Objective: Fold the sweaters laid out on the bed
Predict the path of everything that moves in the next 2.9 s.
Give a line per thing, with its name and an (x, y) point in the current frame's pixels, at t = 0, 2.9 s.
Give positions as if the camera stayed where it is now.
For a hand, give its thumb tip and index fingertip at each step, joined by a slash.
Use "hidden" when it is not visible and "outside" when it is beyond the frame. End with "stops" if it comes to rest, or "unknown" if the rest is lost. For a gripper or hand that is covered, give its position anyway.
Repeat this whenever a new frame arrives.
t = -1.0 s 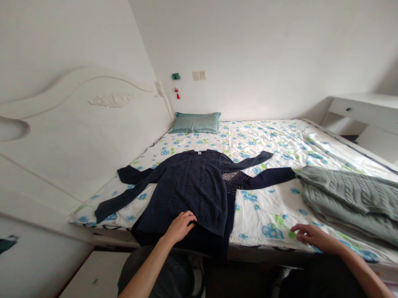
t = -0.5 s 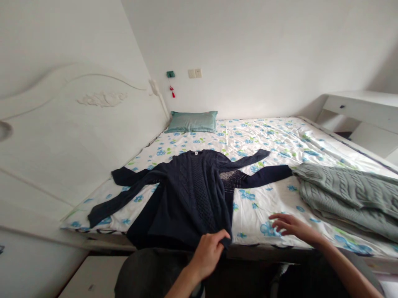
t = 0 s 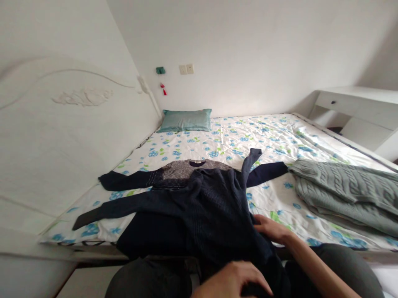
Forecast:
navy cable-knit sweater: (218, 214) (225, 195)
left hand: (247, 275)/(254, 259) (197, 133)/(187, 126)
right hand: (250, 233)/(243, 232) (291, 136)/(293, 134)

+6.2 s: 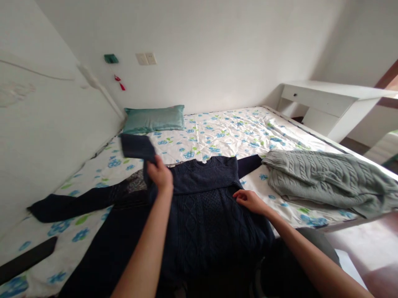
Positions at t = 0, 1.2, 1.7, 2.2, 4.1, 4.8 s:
navy cable-knit sweater: (208, 211) (205, 213) (208, 210) (205, 194) (206, 214) (212, 221)
left hand: (159, 155)/(161, 150) (166, 182)/(157, 177) (177, 173)/(175, 175) (166, 146)/(167, 146) (164, 217)/(166, 210) (159, 241)/(161, 235)
right hand: (238, 201)/(233, 198) (234, 172)/(234, 169) (228, 168)/(232, 166) (232, 141)/(235, 136) (254, 198)/(254, 194) (259, 209)/(258, 205)

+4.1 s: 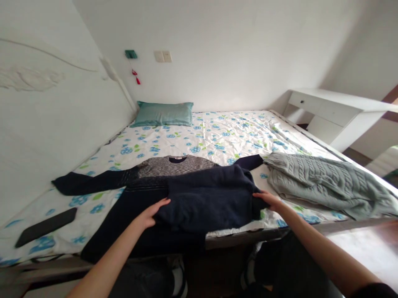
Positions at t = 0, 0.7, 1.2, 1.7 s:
navy cable-knit sweater: (208, 199) (214, 205) (301, 149) (332, 171)
left hand: (172, 198)/(173, 193) (167, 216)/(168, 212) (235, 136)/(236, 133) (269, 184)/(264, 180)
right hand: (253, 191)/(253, 188) (256, 199)/(256, 196) unknown

